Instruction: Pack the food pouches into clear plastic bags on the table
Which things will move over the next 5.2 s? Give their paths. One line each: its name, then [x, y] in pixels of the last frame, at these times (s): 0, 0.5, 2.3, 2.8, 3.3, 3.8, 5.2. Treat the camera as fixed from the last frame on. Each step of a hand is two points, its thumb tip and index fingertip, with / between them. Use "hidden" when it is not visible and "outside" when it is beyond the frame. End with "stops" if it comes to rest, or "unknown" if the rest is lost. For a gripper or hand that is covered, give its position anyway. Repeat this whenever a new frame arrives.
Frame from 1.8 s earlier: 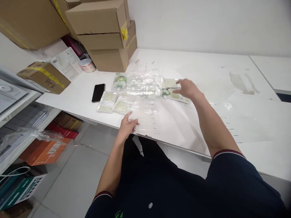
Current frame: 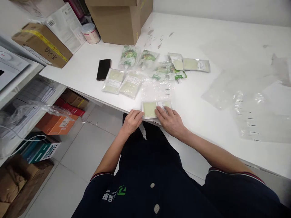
pale green powder pouch: [154, 110] [154, 107] [161, 108] [157, 94] [159, 98] [157, 103] [156, 108]
clear plastic bag with black marks: [157, 99] [156, 96] [159, 100] [157, 92] [159, 97] [158, 101] [156, 107]
right hand: [163, 118]/[154, 110] [158, 120]/[155, 107] [176, 111]/[169, 109] [170, 90]/[171, 96] [168, 91]/[174, 91] [168, 91]/[174, 88] [166, 93]/[165, 93]

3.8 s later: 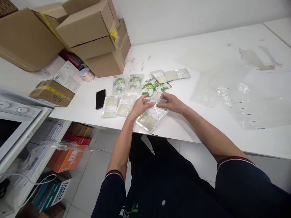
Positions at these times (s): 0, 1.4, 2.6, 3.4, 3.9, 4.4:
pale green powder pouch: [151, 117] [152, 122] [135, 112] [138, 112] stops
clear plastic bag with black marks: [151, 115] [152, 120] [135, 112] [138, 111] stops
clear plastic bag: hidden [219, 99] [239, 94] [194, 89] [178, 113] [179, 116]
left hand: [154, 104]/[149, 94] [146, 108]/[146, 108] [151, 110]/[148, 103] [172, 105]/[154, 96] [165, 121]/[164, 126] [165, 121]/[161, 123]
right hand: [157, 105]/[162, 101] [156, 106]/[156, 106] [221, 87]/[218, 86] [224, 93]/[229, 102] [230, 83]/[230, 87] [165, 91]/[166, 88]

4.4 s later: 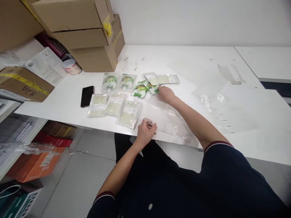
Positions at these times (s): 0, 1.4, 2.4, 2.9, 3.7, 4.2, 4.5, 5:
green printed spout pouch: [153, 88] [184, 134] [162, 124] [160, 124] [163, 115] [162, 114] [163, 115] [161, 122]
clear plastic bag: [169, 120] [172, 115] [165, 116] [167, 116] [166, 106] [168, 104] [166, 104] [162, 116]
left hand: [156, 124]/[152, 126] [153, 95]/[157, 94] [154, 128]/[157, 120] [155, 112]/[162, 107] [156, 108]/[156, 102] [152, 105]/[155, 107] [153, 109]/[156, 108] [153, 107]/[157, 113]
right hand: [157, 94]/[158, 91] [198, 127]/[199, 135] [170, 131]/[168, 124] [173, 129]/[162, 124] [165, 102]/[161, 103] [170, 122]/[162, 113] [175, 118]/[164, 114] [171, 118]/[170, 122]

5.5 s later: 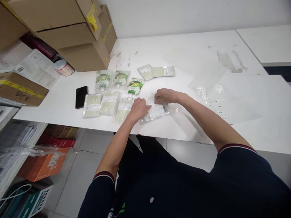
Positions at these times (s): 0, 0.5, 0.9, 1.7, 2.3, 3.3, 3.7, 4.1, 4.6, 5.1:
green printed spout pouch: [155, 113] [156, 118] [158, 121] [156, 118] [146, 120] [148, 116] [143, 117] stops
clear plastic bag: [157, 109] [159, 109] [159, 113] [156, 116] [146, 120] [148, 116] [143, 117] stops
clear plastic bag with black marks: [230, 106] [230, 106] [230, 106] [230, 106] [230, 106] [234, 106] [161, 98] [154, 108] [155, 104] [154, 104]
left hand: [150, 106]/[146, 105] [153, 111]/[145, 111] [159, 118]/[155, 100] [155, 107]/[151, 90] [145, 103]/[143, 101] [155, 109]/[150, 98] [148, 104]/[148, 97] [142, 117]/[149, 116] [144, 119]/[149, 116] [145, 120]/[150, 117]
right hand: [156, 102]/[157, 102] [174, 107]/[175, 101] [165, 102]/[164, 95] [161, 105]/[159, 99] [149, 105]/[153, 107] [206, 92]/[207, 92] [180, 108]/[172, 106] [167, 112]/[165, 102] [179, 62]/[179, 53] [171, 67]/[172, 69]

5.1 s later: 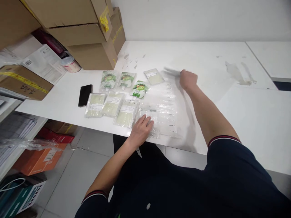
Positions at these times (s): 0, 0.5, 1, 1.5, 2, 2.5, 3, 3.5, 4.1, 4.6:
pale green powder pouch: [173, 72] [161, 111] [159, 120] [167, 116] [160, 100] [162, 100] [171, 122] [181, 112] [178, 111] [191, 103]
clear plastic bag with black marks: [160, 110] [160, 110] [159, 110] [163, 104] [163, 97] [163, 96] [172, 116] [187, 114] [183, 111] [206, 107]
left hand: [148, 125]/[153, 121] [150, 127]/[148, 126] [146, 126]/[152, 122] [155, 115]/[154, 115] [147, 91]/[146, 91] [147, 95]/[147, 92] [150, 126]/[160, 114] [165, 109]/[161, 109] [161, 109]/[166, 103] [179, 105]/[173, 83]
right hand: [179, 72]/[179, 74] [175, 119]/[170, 114] [169, 134]/[165, 127] [177, 119]/[173, 115] [167, 96]/[171, 100] [172, 106]/[170, 94] [186, 129]/[179, 122] [191, 114]/[198, 123] [184, 109]/[190, 104] [194, 97]/[201, 96]

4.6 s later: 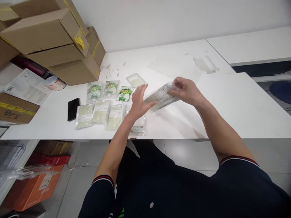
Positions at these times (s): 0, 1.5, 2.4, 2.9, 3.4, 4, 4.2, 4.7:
pale green powder pouch: [161, 97] [150, 117] [140, 98] [143, 89] [124, 93] [124, 91] stops
clear plastic bag with black marks: [161, 97] [150, 117] [140, 98] [143, 89] [124, 93] [124, 91] stops
green printed spout pouch: [125, 94] [125, 94] [125, 94] [125, 92] [103, 83] [125, 92] [148, 97] [158, 98]
left hand: [157, 101]/[148, 84] [148, 129]/[151, 128] [142, 96]/[142, 102] [129, 100]/[127, 96] [99, 89]/[101, 88] [122, 95]/[122, 95] [143, 101]/[143, 101] [150, 109]/[155, 104]
right hand: [166, 92]/[171, 90] [162, 129]/[158, 128] [154, 97]/[146, 92] [152, 77]/[155, 79] [126, 81]/[128, 82] [164, 88]/[172, 84] [183, 94]/[184, 94] [204, 86]/[198, 97]

